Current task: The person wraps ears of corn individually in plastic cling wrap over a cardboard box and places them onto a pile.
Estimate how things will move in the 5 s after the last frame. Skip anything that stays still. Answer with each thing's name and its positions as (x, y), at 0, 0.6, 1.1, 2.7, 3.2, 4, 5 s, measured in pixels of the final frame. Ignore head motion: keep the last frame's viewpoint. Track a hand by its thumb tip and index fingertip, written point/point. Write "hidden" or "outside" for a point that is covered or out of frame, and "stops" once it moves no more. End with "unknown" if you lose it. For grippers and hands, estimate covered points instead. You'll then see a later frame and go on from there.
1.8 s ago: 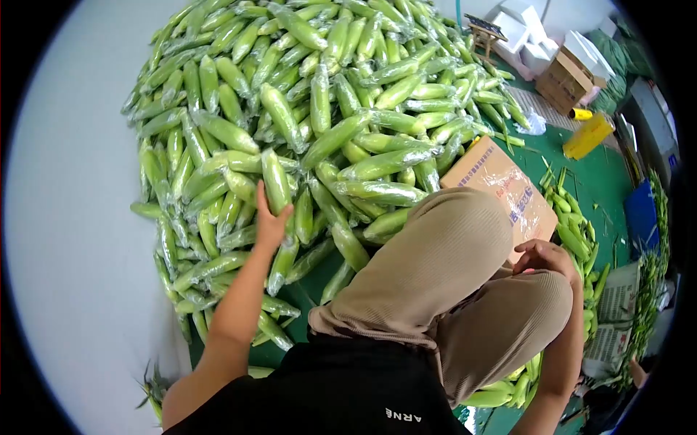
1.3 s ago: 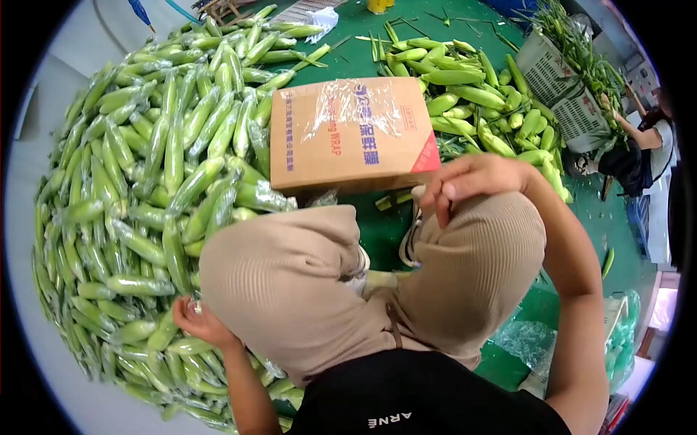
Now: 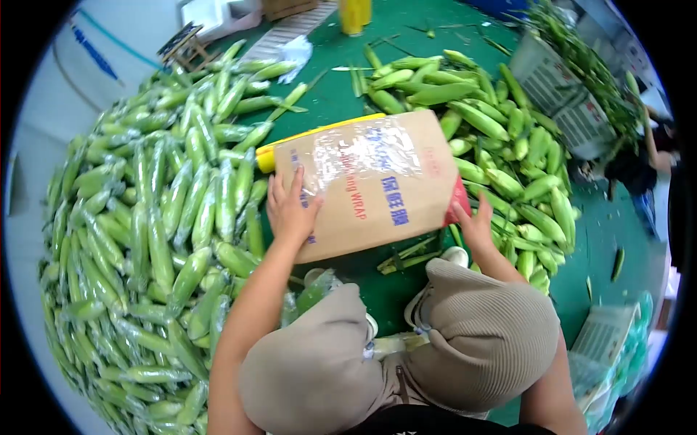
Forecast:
ear of corn: (387, 103) (387, 103) (383, 100) (343, 165) (364, 160) (344, 158) (337, 145)
left hand: (322, 202)/(297, 171) (317, 203)/(312, 184) (316, 210)/(310, 189) (328, 169)/(308, 153) (351, 176)/(348, 143) (323, 208)/(291, 170) (328, 141)/(317, 120)
right hand: (454, 201)/(472, 192) (420, 167)/(418, 156) (388, 110)/(394, 103) (368, 181)/(350, 148) (410, 180)/(406, 164) (370, 170)/(368, 141) (354, 165)/(350, 129)

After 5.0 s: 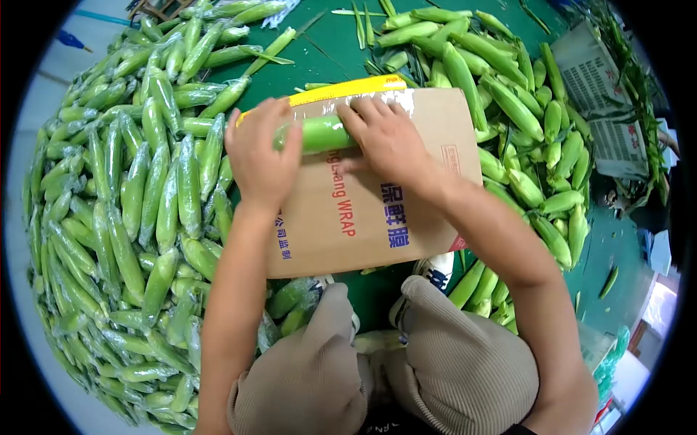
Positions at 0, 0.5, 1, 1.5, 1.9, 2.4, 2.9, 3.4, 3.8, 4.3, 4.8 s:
ear of corn: (321, 135) (367, 203) (346, 308) (235, 243) hidden hidden hidden hidden hidden hidden hidden
ear of corn: hidden hidden hidden hidden (548, 167) (317, 153) (325, 162) (339, 146) (346, 190) (351, 171) (375, 323)
left hand: (308, 132)/(292, 99) (345, 224)/(349, 191) (315, 333)/(335, 275) (215, 196)/(196, 178) (238, 196)/(232, 183) (344, 167)/(363, 122) (370, 182)/(371, 138) (260, 196)/(255, 188) (324, 192)/(316, 167) (323, 171)/(337, 142) (347, 334)/(359, 310)
right hand: (345, 164)/(343, 112) (329, 168)/(304, 143) (381, 325)/(359, 286) (466, 176)/(471, 149) (537, 181)/(556, 165) (406, 176)/(400, 129) (392, 173)/(390, 140) (384, 175)/(382, 138) (369, 207)/(360, 160) (348, 148)/(342, 126) (338, 188)/(313, 166)

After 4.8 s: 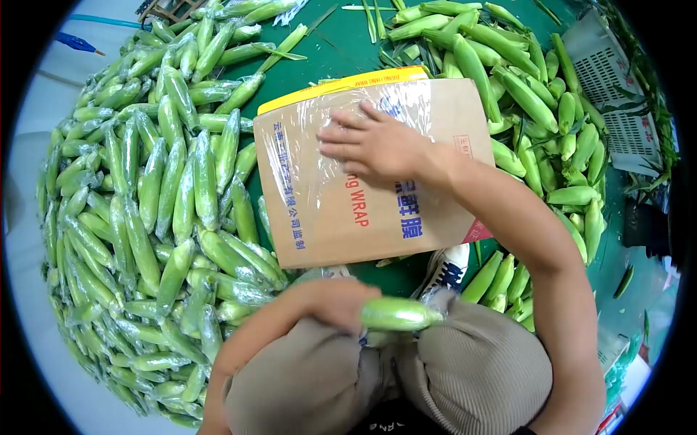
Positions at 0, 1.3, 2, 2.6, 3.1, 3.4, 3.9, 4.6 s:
ear of corn: hidden (515, 142) (358, 129) (340, 137) (360, 195) (329, 118) (374, 177) (341, 294)
left hand: (358, 325)/(372, 301) (304, 194)/(301, 171) (346, 153)/(351, 111) (338, 182)/(294, 121) (316, 210)/(311, 190) (315, 82)/(300, 70) (349, 192)/(350, 154) (304, 292)/(303, 233)
right hand: (350, 178)/(325, 157) (514, 161)/(529, 147) (436, 181)/(413, 141) (376, 155)/(368, 114) (378, 217)/(364, 170) (358, 149)/(358, 97) (353, 157)/(344, 129) (385, 323)/(361, 283)

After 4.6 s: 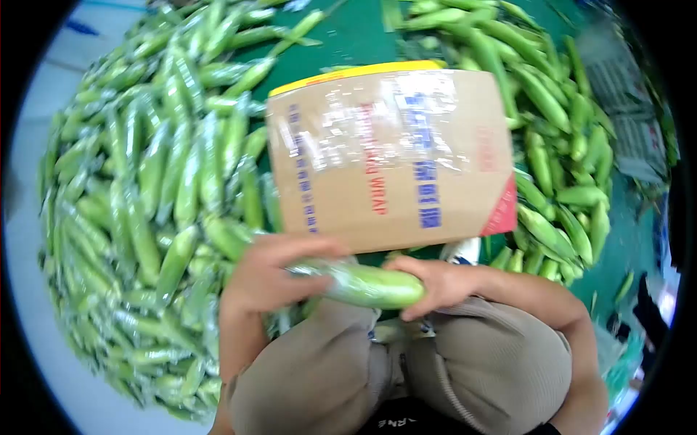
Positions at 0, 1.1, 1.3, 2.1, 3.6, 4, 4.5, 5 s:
ear of corn: hidden (431, 108) (365, 120) (363, 105) (383, 157) (399, 310) (320, 267) (235, 193)
left hand: (322, 283)/(322, 218) (332, 160)/(313, 127) (359, 145)/(351, 93) (331, 163)/(309, 123) (369, 161)/(373, 136) (372, 321)/(386, 299) (247, 242)/(245, 208) (242, 184)/(217, 167)
right hand: (402, 316)/(377, 274) (447, 134)/(451, 101) (388, 142)/(373, 98) (397, 135)/(399, 93) (375, 129)/(366, 105) (360, 167)/(336, 131) (366, 305)/(346, 261) (531, 177)/(542, 165)

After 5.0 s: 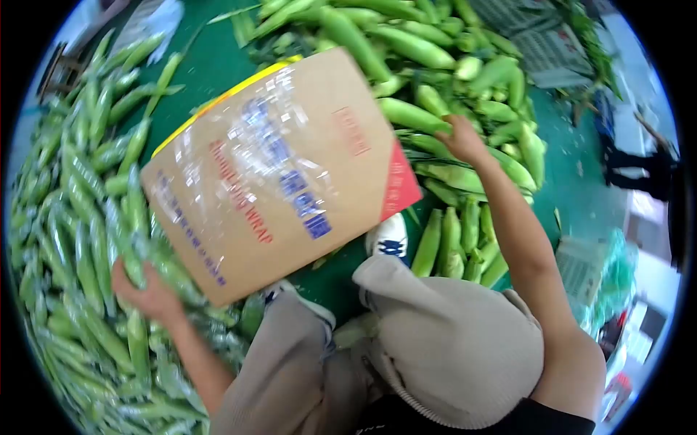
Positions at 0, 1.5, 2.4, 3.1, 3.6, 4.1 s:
ear of corn: (416, 116) (238, 170) (217, 180) (285, 211) (332, 324) (188, 295)
left hand: (150, 260)/(124, 253) (239, 204)/(207, 154) (180, 177)/(158, 162) (260, 242)/(261, 205) (310, 357)/(325, 313) (126, 288)/(124, 262)
right hand: (432, 132)/(441, 115) (281, 179)/(275, 142) (246, 190)/(217, 137) (234, 189)/(201, 161) (311, 306)/(267, 276) (268, 334)/(232, 297)

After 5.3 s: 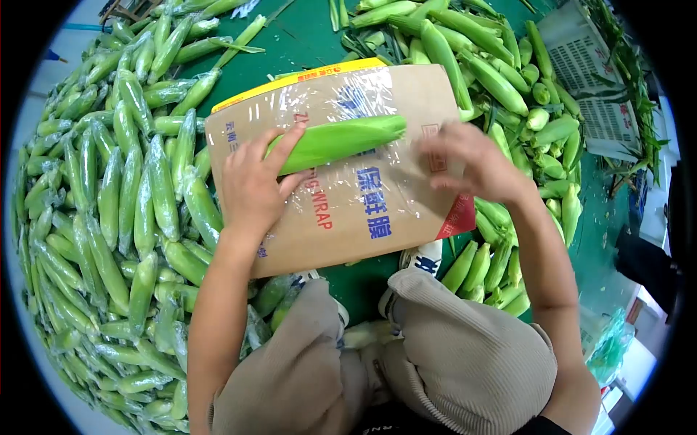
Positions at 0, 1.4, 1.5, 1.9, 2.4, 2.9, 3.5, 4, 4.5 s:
ear of corn: (330, 142) (308, 155) (307, 155) (306, 223) (291, 133) (342, 206) (350, 325) (204, 257) (195, 251)
left hand: (304, 175)/(299, 129) (265, 219)/(251, 206) (268, 216)/(255, 204) (248, 244)/(243, 236) (261, 118)/(252, 86) (315, 224)/(321, 195) (321, 355)/(338, 312) (157, 229)/(157, 201) (270, 224)/(257, 197)
right hand: (432, 191)/(403, 150) (354, 178)/(346, 136) (352, 179)/(345, 137) (355, 236)/(339, 195) (312, 157)/(310, 102) (305, 163)/(279, 136) (353, 305)/(322, 261) (300, 304)/(284, 259) (474, 234)/(482, 224)

